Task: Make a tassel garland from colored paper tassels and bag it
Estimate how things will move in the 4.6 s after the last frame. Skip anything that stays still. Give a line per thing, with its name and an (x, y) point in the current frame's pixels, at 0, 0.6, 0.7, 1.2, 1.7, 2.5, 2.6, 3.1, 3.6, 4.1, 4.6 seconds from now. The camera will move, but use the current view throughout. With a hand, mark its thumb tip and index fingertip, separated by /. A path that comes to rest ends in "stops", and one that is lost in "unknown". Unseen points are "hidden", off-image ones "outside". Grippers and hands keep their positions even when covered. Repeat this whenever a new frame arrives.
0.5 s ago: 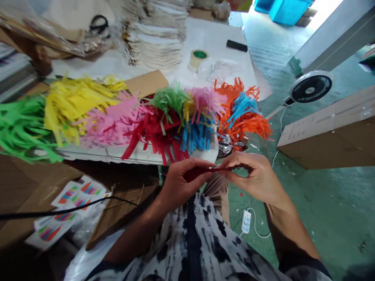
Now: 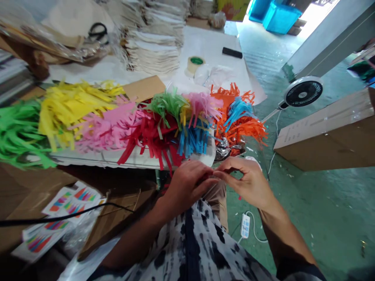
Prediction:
red paper tassel: (203, 180) (207, 164) (211, 152) (224, 98) stops
red paper tassel: hidden hidden hidden hidden hidden (151, 138) (153, 138) (154, 135) (158, 134) (158, 131) (150, 134)
left hand: (217, 179)/(214, 177) (210, 167)/(207, 173) (206, 164)/(204, 169) (158, 141)/(154, 137) (121, 133)/(122, 136) (151, 137)/(148, 132) (151, 138)/(151, 131) (149, 136)/(152, 133) (152, 132)/(154, 132) (155, 127)/(153, 128) (149, 126)/(150, 127)
right hand: (215, 172)/(218, 177) (219, 149)/(218, 159) (234, 125)/(230, 133) (206, 120)/(202, 113) (164, 130)/(166, 134) (161, 133)/(165, 133) (161, 132)/(164, 132) (162, 130)/(163, 130) (202, 142)/(198, 136) (243, 160)/(242, 159) (153, 133)/(156, 133)

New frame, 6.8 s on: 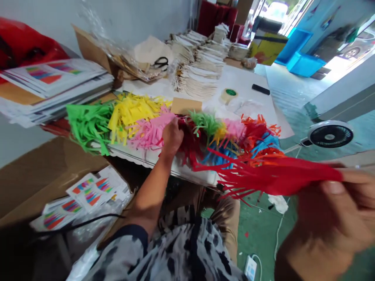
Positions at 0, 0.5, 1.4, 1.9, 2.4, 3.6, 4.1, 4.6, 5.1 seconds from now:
red paper tassel: (284, 175) (257, 196) (237, 191) (237, 188) (232, 182) (242, 186) (235, 183) (235, 189) (228, 184)
left hand: (178, 129)/(179, 120) (262, 199)/(256, 194) (234, 193)/(238, 172) (229, 193)/(235, 190) (226, 185)/(224, 187) (229, 190)/(239, 189) (217, 190)/(228, 190) (229, 198)/(235, 192) (204, 178)/(209, 172)
right hand: (310, 178)/(315, 174) (266, 196)/(266, 196) (244, 180)/(248, 184) (243, 203)/(239, 191) (243, 188)/(244, 195) (260, 185)/(261, 180) (242, 201)/(241, 188) (237, 200)/(237, 196) (242, 198)/(239, 194)

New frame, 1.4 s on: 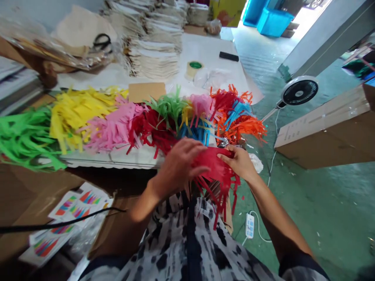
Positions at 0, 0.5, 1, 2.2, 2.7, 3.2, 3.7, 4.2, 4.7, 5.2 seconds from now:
red paper tassel: (212, 165) (213, 163) (208, 159) (219, 160) (212, 159) (211, 165) (203, 161) (204, 164) (205, 164) (201, 161)
left hand: (208, 168)/(208, 148) (206, 170)/(211, 166) (201, 163)/(200, 166) (206, 167)/(215, 163) (195, 170)/(204, 168) (206, 174)/(211, 167) (176, 163)/(180, 155) (195, 173)/(191, 172) (198, 169)/(201, 165) (190, 158)/(187, 160)
right hand: (218, 154)/(223, 157) (220, 175)/(216, 166) (219, 162)/(222, 168) (234, 154)/(235, 150) (220, 174)/(218, 163) (215, 174)/(214, 170) (219, 171)/(216, 168) (217, 172)/(214, 169) (213, 172)/(211, 167) (212, 162)/(215, 166)

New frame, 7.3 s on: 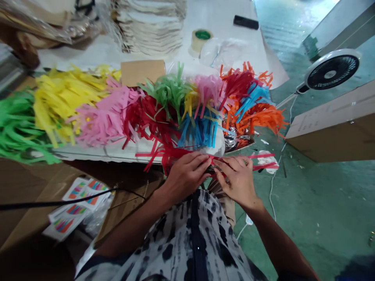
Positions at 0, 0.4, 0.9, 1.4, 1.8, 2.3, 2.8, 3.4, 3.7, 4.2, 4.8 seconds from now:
red paper tassel: (211, 160) (212, 160) (211, 164) (210, 163) (208, 163) (207, 162) (205, 162) (210, 162) (210, 162) (209, 161) (201, 165)
left hand: (206, 171)/(210, 161) (209, 162)/(210, 160) (209, 170)/(210, 164) (206, 165)/(205, 165) (194, 161)/(191, 161) (194, 158)/(191, 158) (181, 163)/(188, 163) (207, 163)/(205, 162) (203, 161)/(200, 160) (198, 159)/(203, 157) (193, 172)/(199, 167)
right hand: (217, 168)/(213, 162) (219, 166)/(214, 161) (216, 170)/(214, 166) (217, 169)/(215, 165) (221, 164)/(223, 166) (220, 162)/(223, 164) (224, 173)/(219, 166) (218, 165)/(216, 164) (220, 164)/(221, 164) (222, 163)/(221, 162) (211, 171)/(205, 166)

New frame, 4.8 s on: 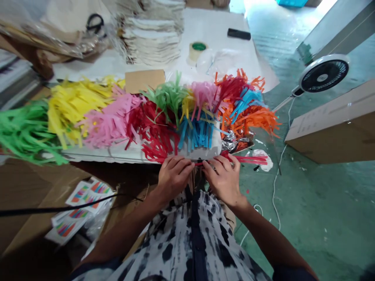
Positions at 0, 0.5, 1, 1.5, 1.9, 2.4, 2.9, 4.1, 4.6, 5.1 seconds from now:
red paper tassel: (199, 164) (202, 179) (208, 201) (214, 193) (211, 182) (196, 168) (184, 159) (200, 153) (196, 125) (207, 153)
left hand: (191, 170)/(197, 166) (206, 177)/(207, 173) (216, 189)/(212, 188) (230, 185)/(220, 182) (222, 174)/(216, 170) (202, 149)/(199, 150) (189, 144)/(188, 146) (222, 122)/(216, 121) (201, 96)/(195, 96) (220, 146)/(219, 147)
right hand: (207, 169)/(202, 164) (219, 174)/(211, 173) (220, 178)/(217, 179) (230, 174)/(228, 177) (263, 155)/(262, 155) (223, 81)/(220, 86) (196, 87)/(195, 85) (213, 85)/(211, 83) (226, 111)/(226, 105) (222, 147)/(223, 144)

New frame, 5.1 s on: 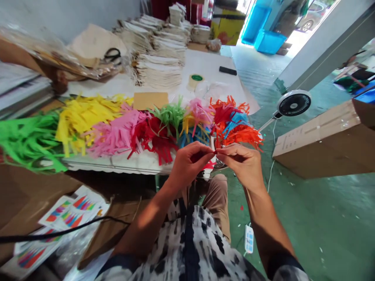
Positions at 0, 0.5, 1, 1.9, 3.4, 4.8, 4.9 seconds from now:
red paper tassel: (205, 160) (203, 165) (205, 167) (207, 169) (213, 173) (225, 108) (226, 107)
left hand: (215, 154)/(214, 156) (216, 161)/(216, 163) (216, 164)/(217, 165) (219, 168)/(217, 159) (218, 172)/(216, 179) (206, 215)/(206, 222) (206, 216)/(205, 223)
right hand: (217, 156)/(218, 153) (218, 161)/(218, 162) (218, 166)/(218, 163) (222, 164)/(222, 161) (221, 163)/(217, 172) (230, 124)/(220, 115) (234, 121)/(222, 112)

